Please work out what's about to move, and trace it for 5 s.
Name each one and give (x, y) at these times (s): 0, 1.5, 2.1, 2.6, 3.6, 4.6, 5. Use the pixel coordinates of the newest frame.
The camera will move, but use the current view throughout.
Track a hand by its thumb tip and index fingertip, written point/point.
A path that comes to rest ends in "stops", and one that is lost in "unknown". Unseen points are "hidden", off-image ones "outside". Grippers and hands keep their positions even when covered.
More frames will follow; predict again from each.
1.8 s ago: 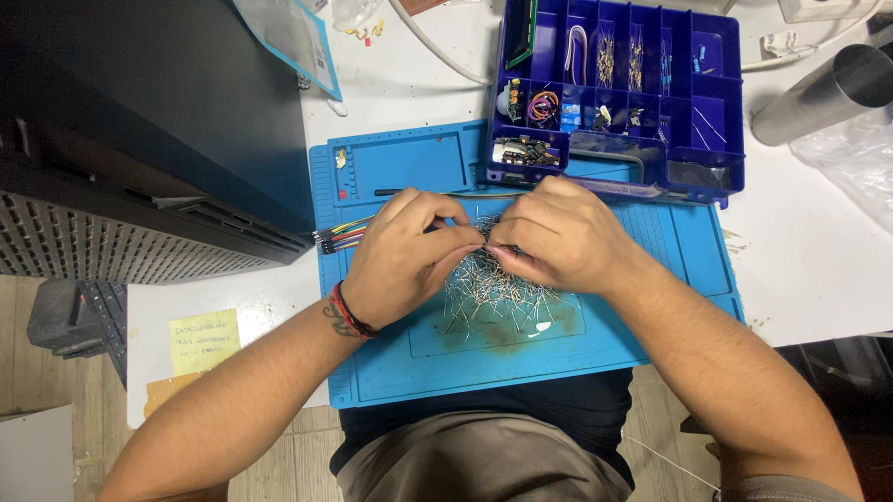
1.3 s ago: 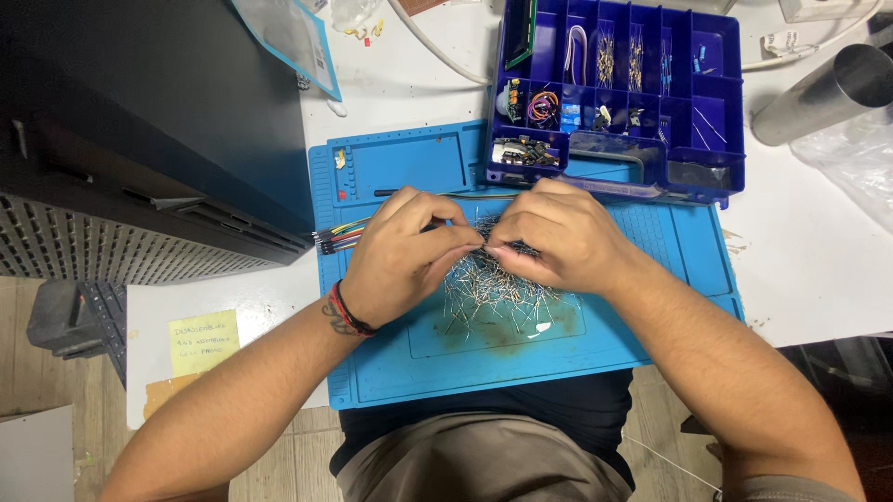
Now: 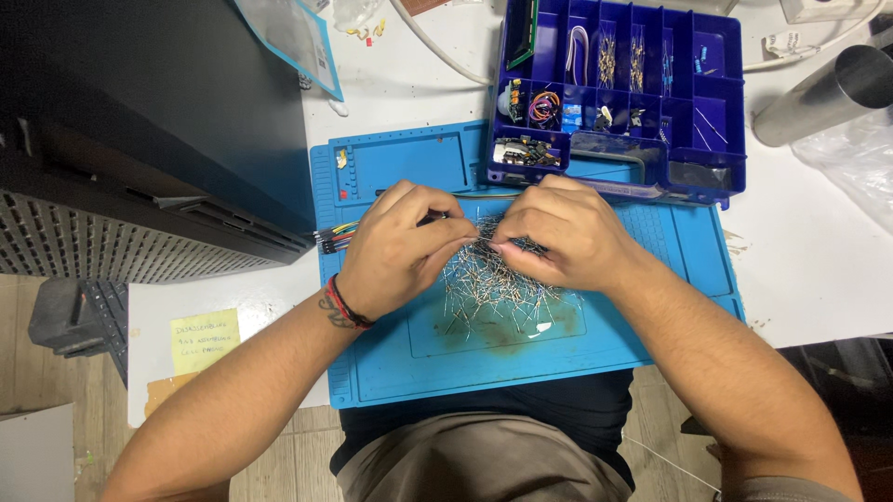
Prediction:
right hand: (490, 240)/(494, 241) (487, 232)/(487, 227) (492, 233)/(489, 232) (508, 217)/(505, 220) (490, 232)/(489, 234) stops

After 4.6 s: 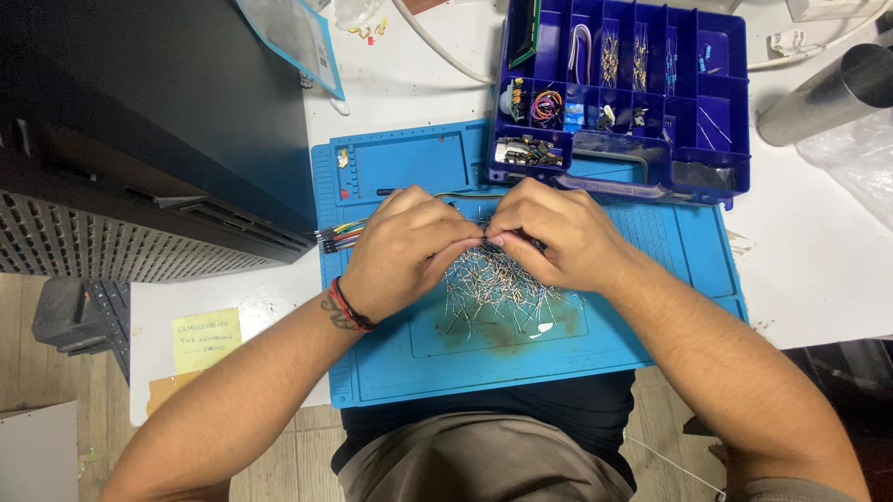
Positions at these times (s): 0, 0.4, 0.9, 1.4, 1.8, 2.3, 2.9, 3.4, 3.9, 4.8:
right hand: (494, 231)/(491, 234) (493, 232)/(492, 233) (491, 233)/(493, 239) (490, 236)/(490, 240) (489, 238)/(491, 243) (491, 229)/(490, 224) (490, 228)/(486, 227) (491, 227)/(486, 231) (485, 248)/(484, 200) (591, 113)/(656, 38)

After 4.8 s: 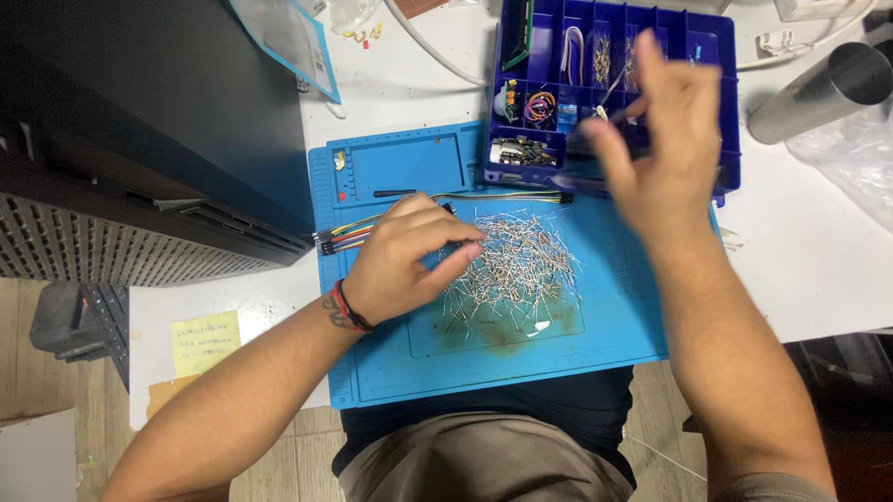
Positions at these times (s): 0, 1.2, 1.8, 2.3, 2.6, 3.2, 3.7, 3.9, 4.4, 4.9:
small blue resistor with wire leads: hidden hidden hidden hidden hidden (472, 234) (473, 225) (472, 223) (470, 219) (470, 208)
left hand: (481, 250)/(483, 241) (480, 264)/(478, 245) (476, 262)/(472, 255) (479, 267)/(478, 257) (482, 260)/(470, 254) (467, 235)/(467, 234) (467, 232)/(472, 217) (463, 227)/(468, 216) (461, 221)/(463, 216) (444, 208)/(451, 203)
right hand: (585, 114)/(647, 40) (525, 137)/(567, 175) (515, 148)/(553, 188) (512, 153)/(548, 190) (513, 157)/(546, 192) (472, 247)/(480, 220) (476, 220)/(478, 217) (476, 216)/(476, 214) (471, 206)/(478, 209) (486, 209)/(494, 205)

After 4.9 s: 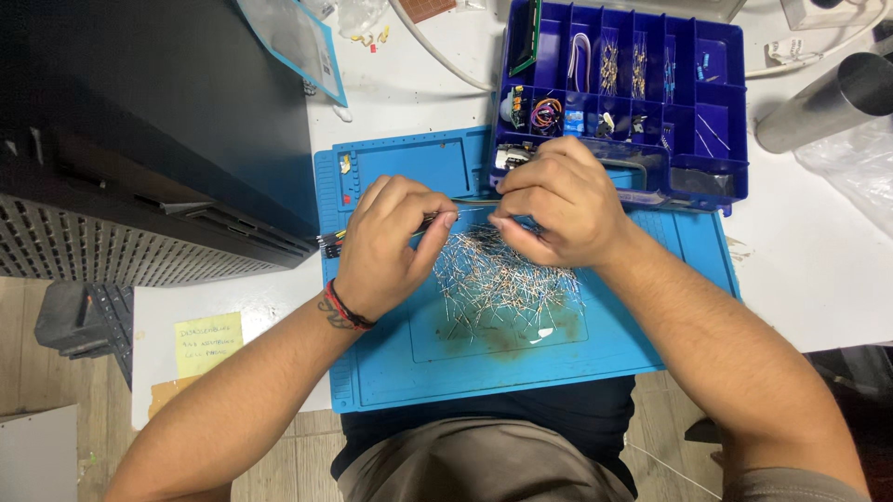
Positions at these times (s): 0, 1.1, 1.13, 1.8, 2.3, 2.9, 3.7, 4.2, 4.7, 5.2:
small blue resistor with wire leads: (474, 213) (473, 230) (471, 231) (475, 228) (471, 223) (473, 224) (478, 234) (475, 234) (579, 144) (673, 62)
left hand: (448, 213)/(455, 208) (468, 234)/(465, 234) (467, 233)/(466, 234) (463, 230)/(473, 227) (461, 226)/(471, 224) (459, 226)/(466, 222) (468, 232)/(470, 231) (466, 235)/(469, 233) (458, 219)/(441, 172) (466, 229)/(464, 205)
right hand: (490, 215)/(498, 211) (477, 229)/(477, 216) (476, 230)/(477, 214) (481, 228)/(478, 223) (480, 217)/(477, 215) (477, 222)/(479, 217) (477, 231)/(485, 229) (477, 233)/(481, 229) (550, 135)/(553, 141) (680, 61)/(688, 62)

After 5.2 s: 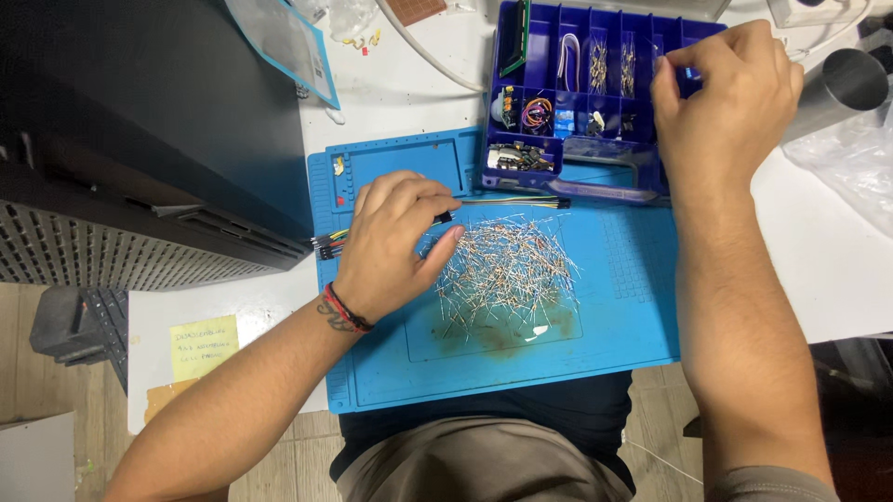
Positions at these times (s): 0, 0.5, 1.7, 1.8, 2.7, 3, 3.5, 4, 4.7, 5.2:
left hand: (459, 229)/(456, 205) (456, 229)/(456, 210) (467, 243)/(461, 238) (464, 235)/(462, 232) (460, 237)/(465, 231) (461, 241)/(462, 235) (461, 237)/(460, 232) (459, 236)/(460, 227) (462, 240)/(463, 231) (457, 231)/(458, 221)
right hand: (667, 60)/(675, 61) (685, 45)/(692, 3) (500, 214)/(547, 209) (483, 241)/(524, 214) (474, 234)/(476, 231) (476, 232)/(476, 229) stops

